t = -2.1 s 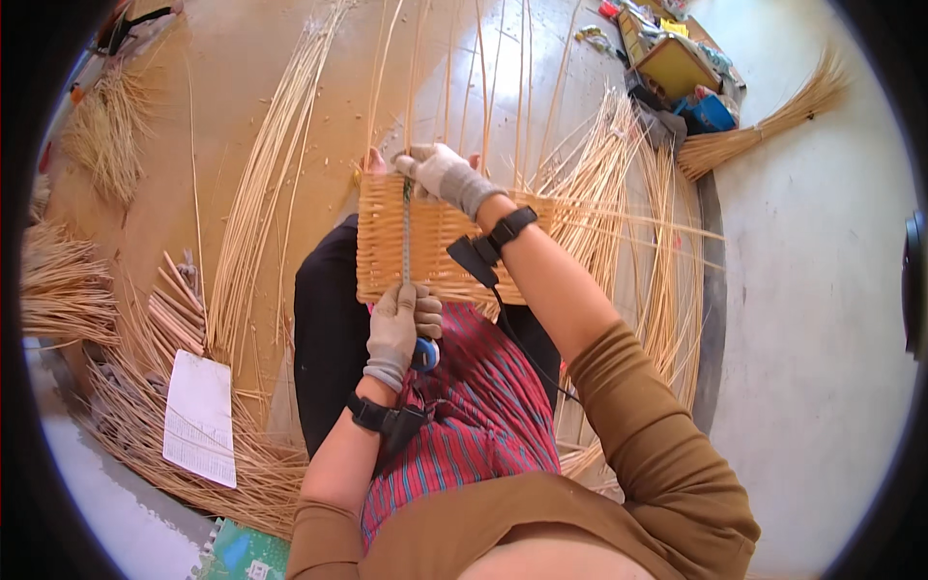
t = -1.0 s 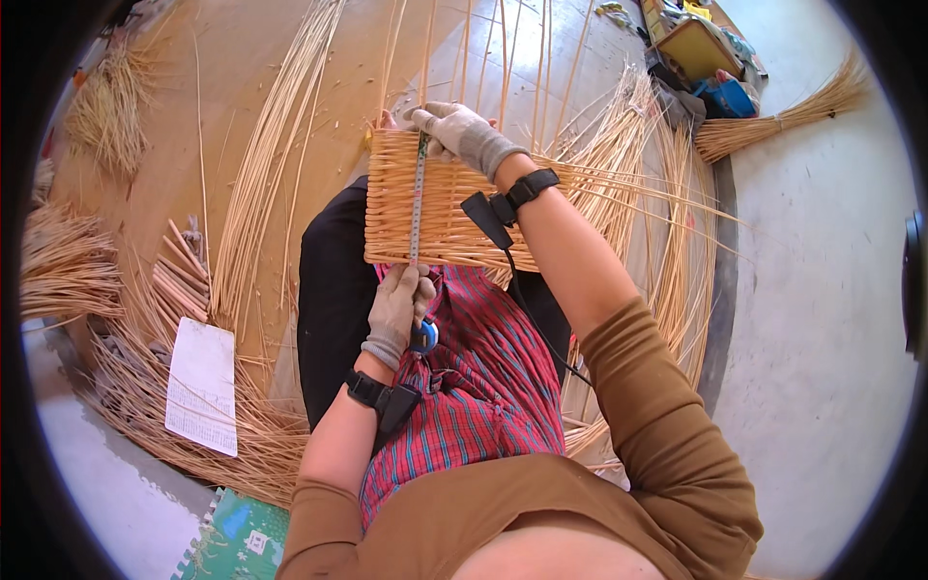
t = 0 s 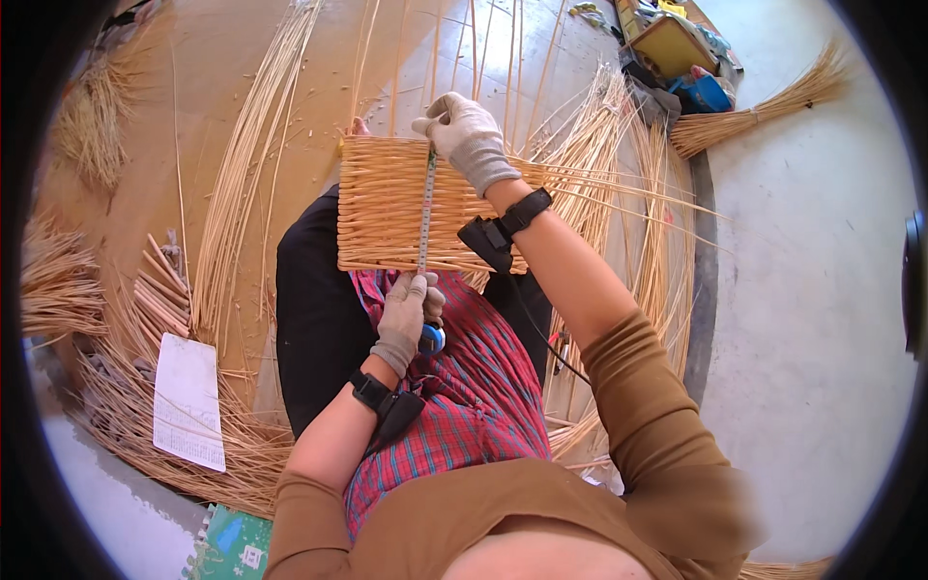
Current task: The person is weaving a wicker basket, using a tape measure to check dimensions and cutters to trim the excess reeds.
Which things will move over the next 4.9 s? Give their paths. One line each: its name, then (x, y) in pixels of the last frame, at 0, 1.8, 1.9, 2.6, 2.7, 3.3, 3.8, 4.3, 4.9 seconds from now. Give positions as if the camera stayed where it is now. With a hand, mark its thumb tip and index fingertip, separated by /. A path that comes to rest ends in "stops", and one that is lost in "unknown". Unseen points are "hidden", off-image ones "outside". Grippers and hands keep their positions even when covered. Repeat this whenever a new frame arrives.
blue tape measure: (431, 339) (468, 337) (465, 337) (465, 337) (464, 336) (485, 335) stops
left hand: (420, 275)/(433, 280) (456, 276)/(467, 278) (456, 276)/(466, 278) (456, 277)/(468, 278) (459, 276)/(470, 278) (485, 275)/(495, 280) stops
right hand: (418, 124)/(437, 108) (462, 127)/(459, 127) (460, 131)/(455, 134) (455, 132)/(455, 129) (463, 130)/(468, 118) (495, 143)/(492, 133) (505, 128)/(493, 128) (498, 139)/(492, 131) (493, 138)/(489, 132)

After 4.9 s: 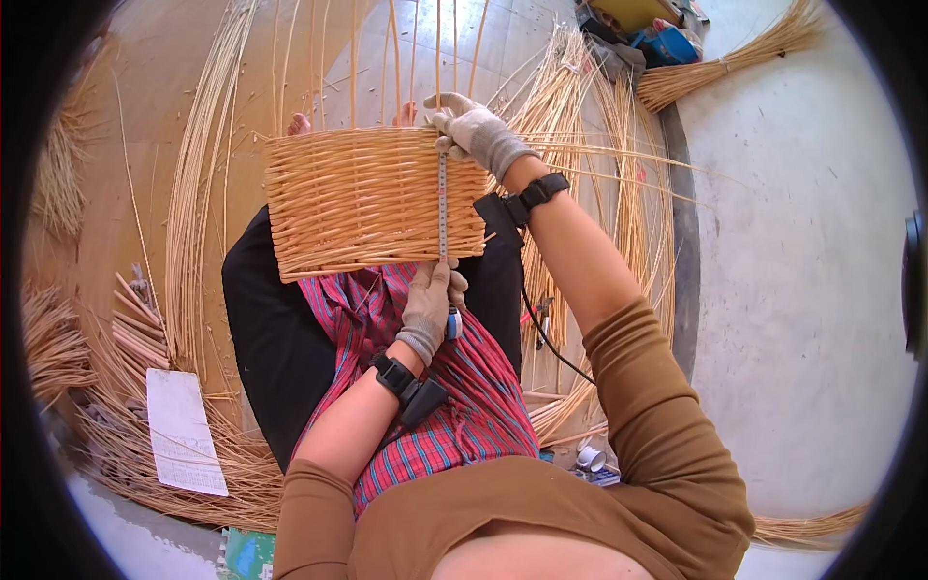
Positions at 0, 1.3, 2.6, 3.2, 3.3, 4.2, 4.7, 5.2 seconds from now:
woven wicker basket: (376, 202) (388, 195) (391, 196) (422, 192) (417, 194) (386, 193) (394, 194) (401, 198)
blue tape measure: (452, 323) hidden (503, 334) stops
red-handled cutters: (536, 318) (536, 318) (539, 308) (534, 318) (536, 319) (527, 238) (526, 244) (525, 236)
left hand: (443, 261)/(454, 262) (435, 157)/(417, 118) (365, 147)/(346, 131) (393, 153)/(375, 131) (395, 146)/(374, 126) (387, 139)/(354, 114) (392, 137)/(364, 112) (400, 140)/(368, 118)
right hand: (431, 112)/(427, 106) (499, 252)/(504, 245) (516, 315)/(535, 311) (524, 316)/(546, 317) (527, 321)/(543, 322) (506, 259)/(527, 219) (502, 266)/(529, 221) (502, 258)/(518, 219)

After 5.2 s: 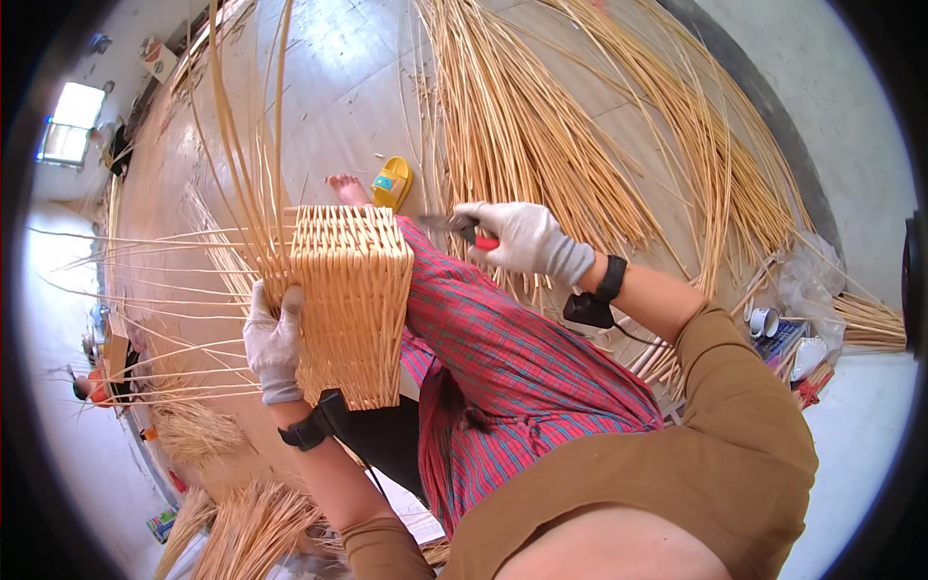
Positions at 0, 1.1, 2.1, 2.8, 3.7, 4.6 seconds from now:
woven wicker basket: (348, 300) (334, 326) (352, 339) (353, 336) (344, 368) (343, 368)
red-handled cutters: (464, 229) hidden (553, 262) stops
left hand: (296, 286)/(283, 278) (271, 365)/(270, 351) (311, 402)/(319, 369) (358, 378)/(338, 372) (344, 429)/(329, 410) (261, 461)/(269, 432)
right hand: (475, 255)/(460, 208) (415, 162)/(442, 56) (383, 337)/(374, 270) (351, 316)/(345, 274) (418, 512)/(406, 489) (330, 372)/(337, 388)

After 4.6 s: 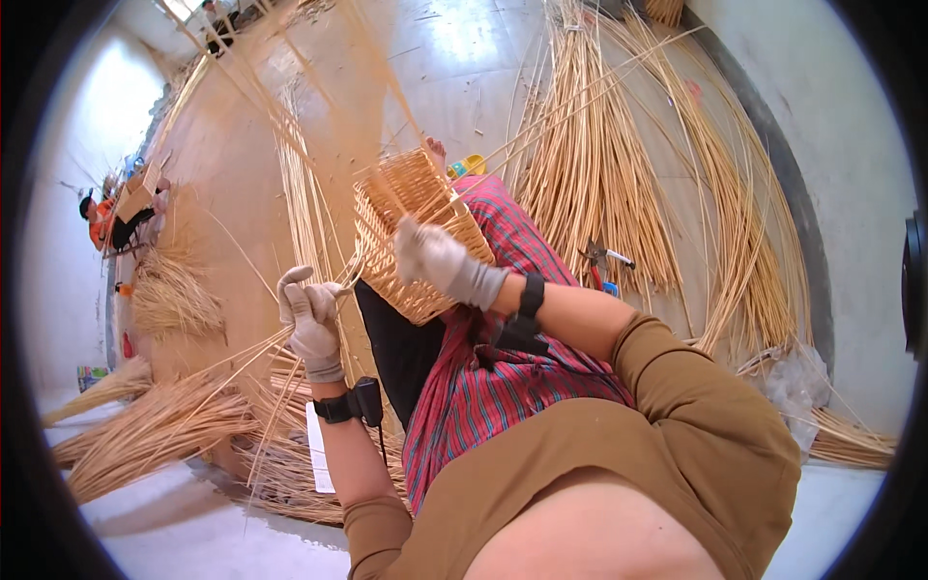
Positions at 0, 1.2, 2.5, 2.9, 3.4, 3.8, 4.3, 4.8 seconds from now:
woven wicker basket: (418, 236) (407, 239) (422, 236) (419, 228) (412, 235) (431, 227) stops
left hand: (288, 284)/(311, 265) (393, 252)/(356, 239) (384, 256)/(365, 248) (416, 231)/(420, 233) (418, 241)/(408, 229) (392, 295)/(356, 272) (404, 290)/(366, 269) (404, 291)/(372, 272)
right hand: (406, 234)/(398, 256) (431, 241)/(428, 224) (431, 185)/(438, 144) (480, 172)/(481, 161) (447, 213)/(442, 206) (360, 199)/(400, 185) (366, 204)/(386, 170) (365, 217)/(361, 198)

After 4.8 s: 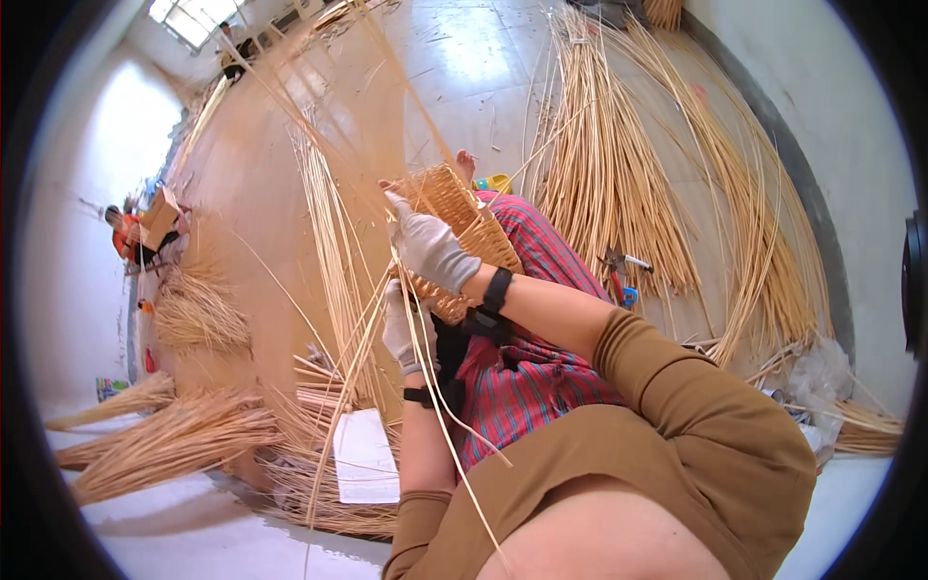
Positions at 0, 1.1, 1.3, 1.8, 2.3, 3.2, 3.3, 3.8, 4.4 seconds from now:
woven wicker basket: (450, 239) (438, 242) (432, 246) (434, 247) (433, 247) (443, 242) (442, 242) (435, 239) (439, 234)
left hand: (427, 302)/(397, 286) (433, 244)/(421, 225) (431, 266)/(419, 253) (404, 314)/(396, 300) (421, 259)/(407, 255) (451, 228)/(449, 237) (452, 228)/(448, 236) (449, 248)/(449, 235) (484, 239)/(472, 199)
right hand: (388, 232)/(384, 215) (497, 221)/(495, 188) (460, 255)/(444, 213) (409, 345)/(400, 339) (437, 229)/(429, 212) (481, 152)/(478, 130) (493, 152)/(492, 130) (449, 233)/(437, 195) (467, 199)/(477, 196)

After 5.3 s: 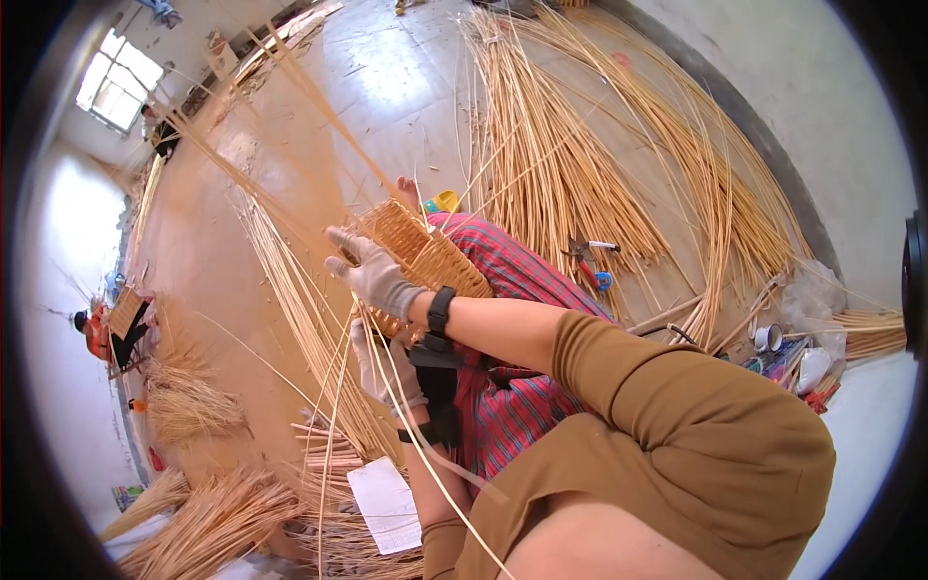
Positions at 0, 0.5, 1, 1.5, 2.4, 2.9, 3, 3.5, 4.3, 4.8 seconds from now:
woven wicker basket: (415, 265) (414, 273) (414, 270) (409, 275) (397, 280) (404, 276) (399, 284) (393, 284) (402, 277) (400, 279)
left hand: (400, 332)/(357, 317) (399, 331)/(362, 318) (430, 314)/(390, 285) (419, 306)/(395, 272) (366, 326)/(354, 299) (379, 304)/(368, 299) (379, 306)/(367, 305) (377, 299)/(369, 304) (413, 268)/(400, 266) (368, 326)/(354, 322)
right hand: (328, 255)/(328, 241) (329, 265)/(326, 248) (430, 236)/(424, 239) (502, 227)/(491, 206) (397, 394)/(396, 383) (422, 262)/(415, 262) (398, 264)/(389, 254) (427, 262)/(411, 250) (441, 244)/(421, 218) (391, 380)/(371, 377)

